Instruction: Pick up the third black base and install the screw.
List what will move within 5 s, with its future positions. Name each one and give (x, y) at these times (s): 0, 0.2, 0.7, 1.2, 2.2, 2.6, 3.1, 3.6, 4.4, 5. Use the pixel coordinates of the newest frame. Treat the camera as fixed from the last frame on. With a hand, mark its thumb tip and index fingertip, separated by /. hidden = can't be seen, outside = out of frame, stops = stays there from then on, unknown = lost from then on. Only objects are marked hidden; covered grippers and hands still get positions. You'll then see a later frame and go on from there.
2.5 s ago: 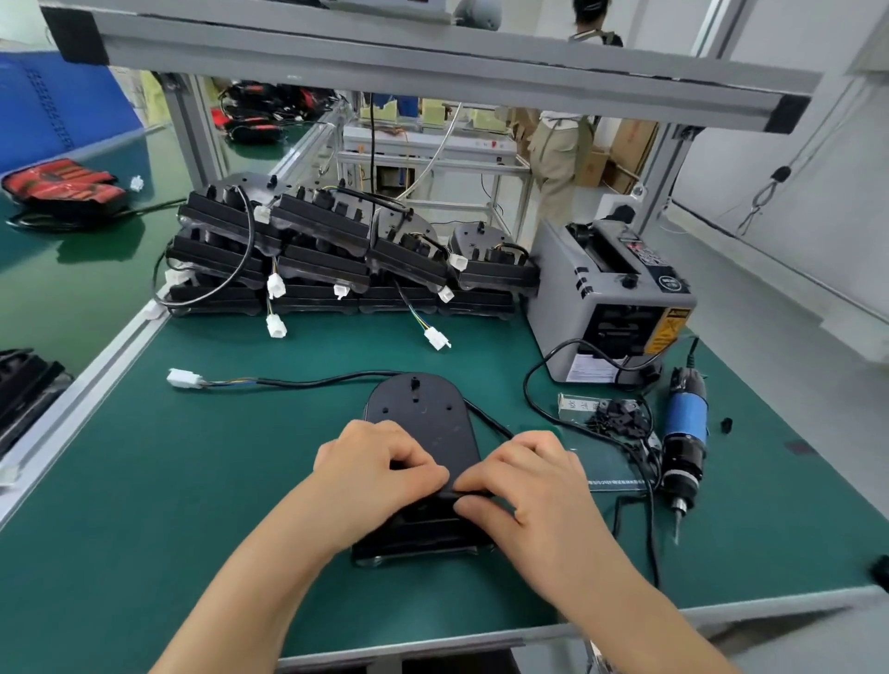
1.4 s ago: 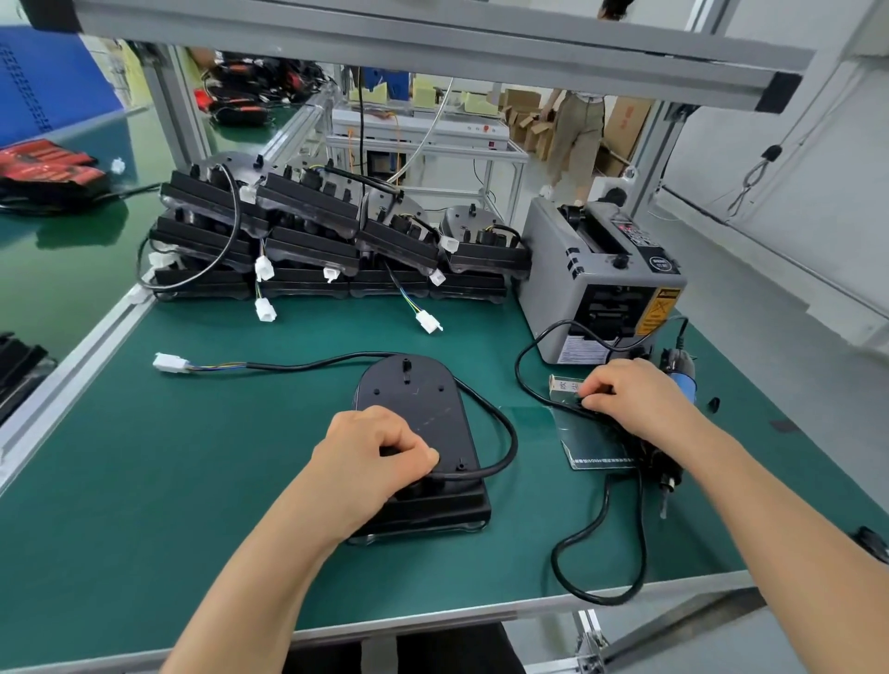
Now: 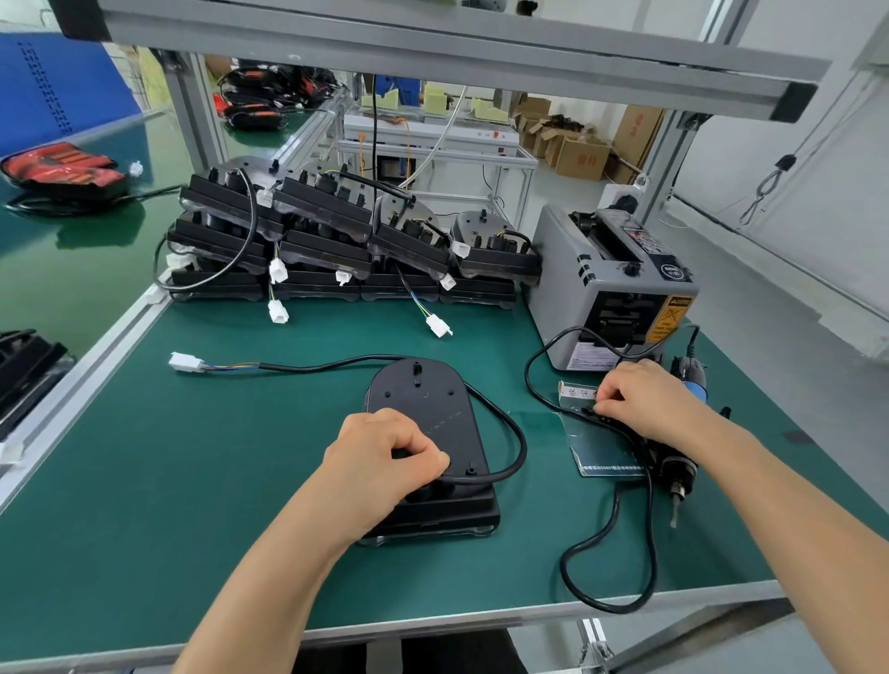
small black screw: hidden hidden (470, 438) (449, 455) (439, 464) (440, 465) (450, 471) (443, 469) (442, 463) hidden
left hand: (447, 455)/(437, 483) (445, 456)/(435, 484) (446, 456)/(440, 481) (442, 452)/(440, 477) (432, 460)/(453, 470) (458, 485)/(452, 479) (441, 492)/(428, 468) (444, 492)/(430, 469) (424, 496)/(435, 493) (429, 489)/(437, 491)
right hand: (588, 400)/(598, 408) (593, 388)/(601, 403) (470, 446)/(473, 447) (447, 457)/(449, 457) (428, 464)/(454, 466) (434, 460)/(456, 464) (449, 473)/(463, 479) (444, 466)/(459, 465) (432, 457)/(451, 460) (520, 409)/(535, 428)

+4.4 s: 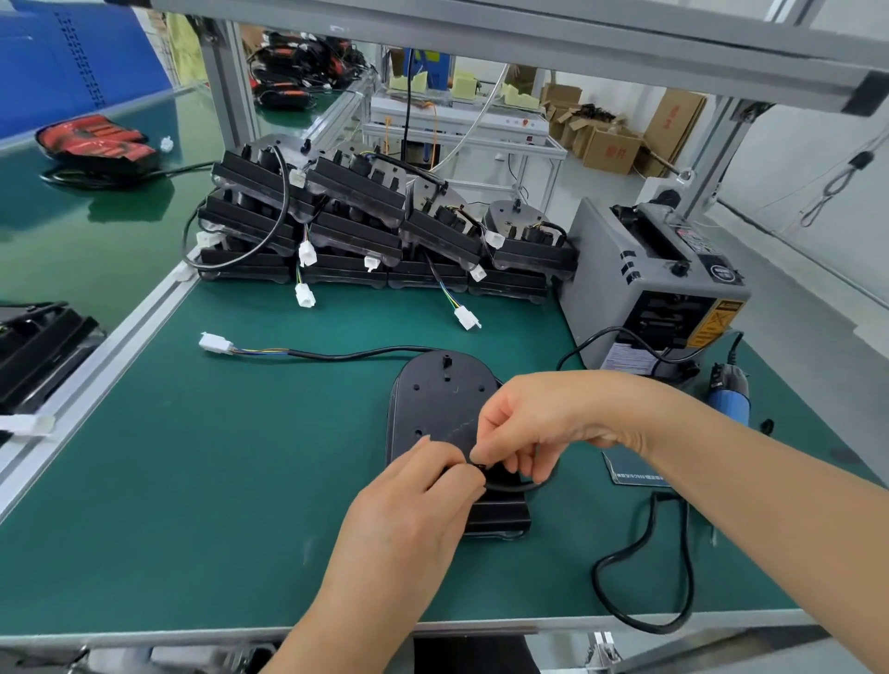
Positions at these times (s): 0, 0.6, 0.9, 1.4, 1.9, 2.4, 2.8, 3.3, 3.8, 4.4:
blue and black electric screwdriver: (729, 418) (729, 418) (729, 418) (735, 443) (781, 429) (622, 277) (581, 263) (562, 262) (566, 265) (553, 264)
right hand: (463, 456)/(483, 460) (555, 410)/(570, 432) (701, 392)/(747, 415) (694, 425)/(721, 425) (760, 355)/(709, 377) (619, 217)/(606, 231) (563, 222)/(557, 235) (544, 220)/(532, 232) (545, 227)/(537, 246) (523, 227)/(520, 248)

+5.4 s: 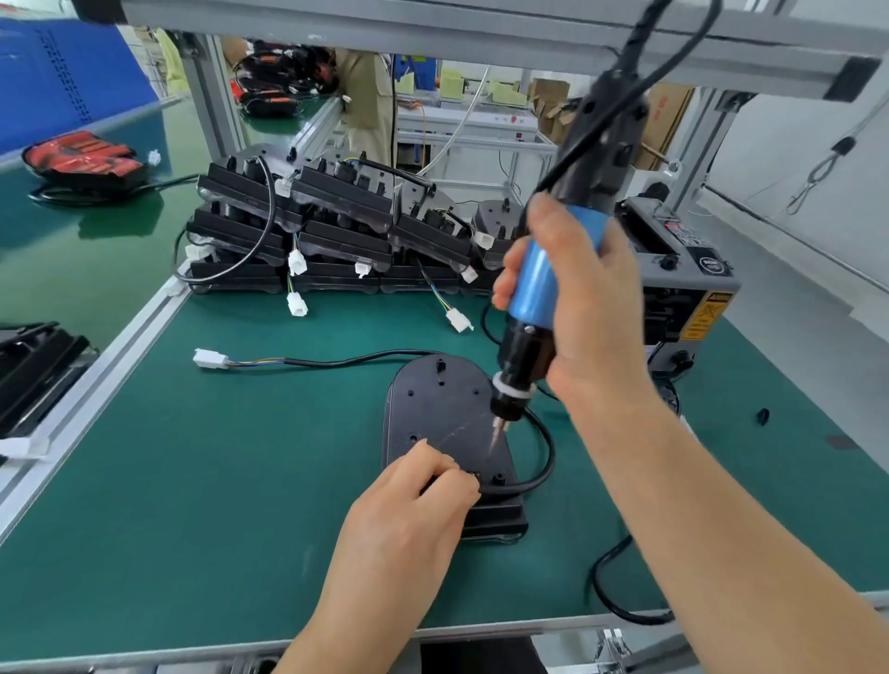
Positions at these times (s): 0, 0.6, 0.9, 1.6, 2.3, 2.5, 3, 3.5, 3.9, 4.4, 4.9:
blue and black electric screwdriver: (561, 253) (808, 373) (751, 419) (735, 427) stops
small piece of black tape: hidden hidden hidden hidden hidden hidden (658, 312) (645, 317) (519, 403) (422, 440) (413, 440)
left hand: (451, 497)/(460, 498) (475, 485)/(473, 495) (469, 515)/(480, 494) (472, 513)/(481, 493) (473, 510)/(483, 491) (473, 508)/(482, 489) (473, 506)/(480, 491) (473, 510)/(483, 494) (374, 440)/(401, 422) (398, 448)/(397, 408) (398, 448)/(395, 410)
right hand: (521, 206)/(531, 216) (786, 306)/(768, 342) (711, 370)/(737, 403) (682, 378)/(729, 385) (666, 322)/(681, 336) (665, 321)/(678, 324) (657, 318)/(670, 318) (652, 317)/(666, 326) (521, 404)/(536, 410) (419, 434)/(428, 436) (409, 437)/(421, 440)

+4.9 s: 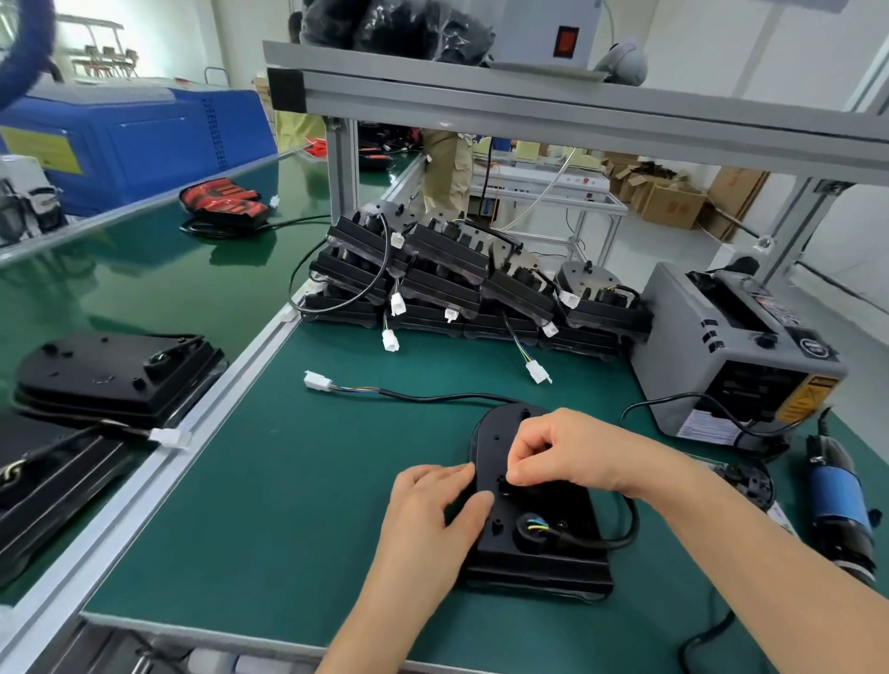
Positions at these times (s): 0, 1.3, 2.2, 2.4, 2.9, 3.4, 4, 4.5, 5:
left hand: (486, 487)/(482, 451) (446, 499)/(481, 455) (446, 502)/(481, 453) (446, 504)/(480, 457) (444, 506)/(476, 447) (453, 518)/(509, 471) (431, 563)/(491, 497) (388, 391)/(392, 374) (466, 457)/(460, 471)
right hand: (500, 479)/(513, 483) (498, 477)/(504, 478) (499, 473)/(512, 477) (501, 473)/(514, 478) (497, 471)/(510, 476) (496, 470)/(502, 463) (557, 488)/(507, 466) (544, 512)/(529, 469) (553, 565)/(546, 470)

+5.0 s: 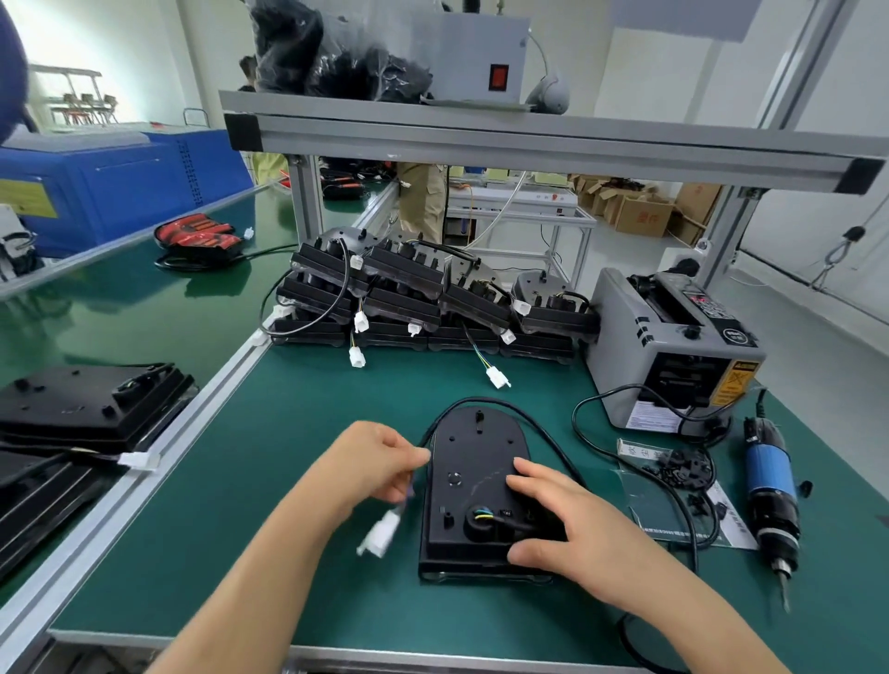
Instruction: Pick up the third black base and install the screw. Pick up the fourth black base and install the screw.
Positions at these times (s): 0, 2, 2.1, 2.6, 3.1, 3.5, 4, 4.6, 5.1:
black plastic base with cable: (483, 493) hidden hidden hidden (190, 339) stops
black plastic base with cable: (404, 268) (404, 268) (404, 268) (404, 268) (404, 268) (404, 268) (404, 268) (408, 264) (452, 275)
right hand: (500, 550)/(496, 464) (462, 491)/(438, 470) unknown

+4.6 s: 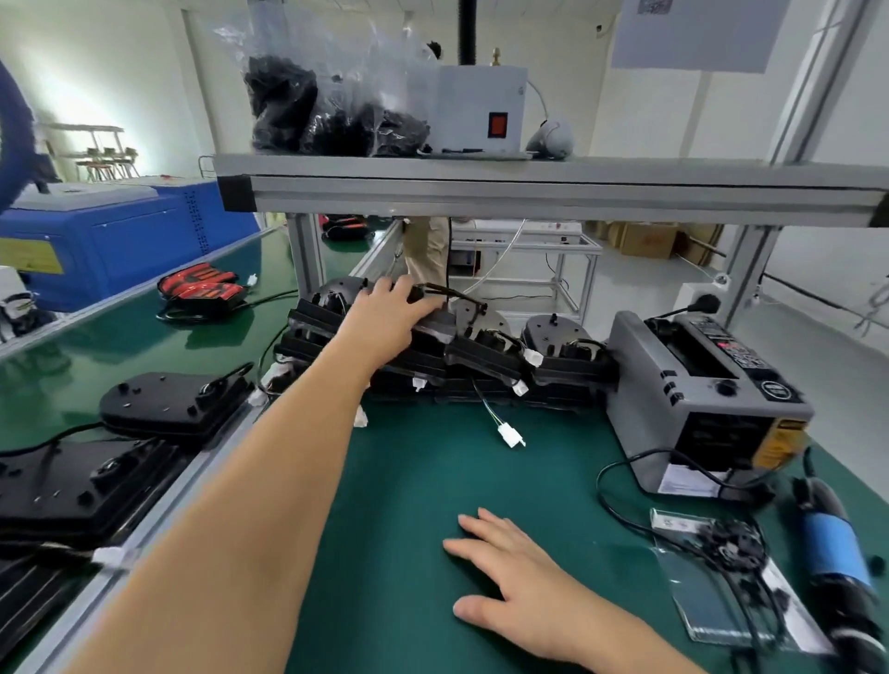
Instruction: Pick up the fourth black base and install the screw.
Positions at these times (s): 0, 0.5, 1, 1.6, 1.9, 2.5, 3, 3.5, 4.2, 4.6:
black plastic base with cable: (410, 317) (455, 337) (480, 547) (484, 630) stops
left hand: (399, 323)/(438, 287) (440, 363)/(459, 309) (457, 616)/(485, 542) outside/(497, 636) outside/(489, 626) outside outside outside outside outside
right hand: (446, 599)/(431, 527) (450, 597)/(439, 531) (490, 656)/(469, 562) (526, 617)/(488, 556) (523, 640)/(496, 598) (545, 655)/(509, 609) (736, 530)/(713, 526) (733, 527)/(720, 520) (692, 521)/(694, 519) (697, 512)/(690, 519)

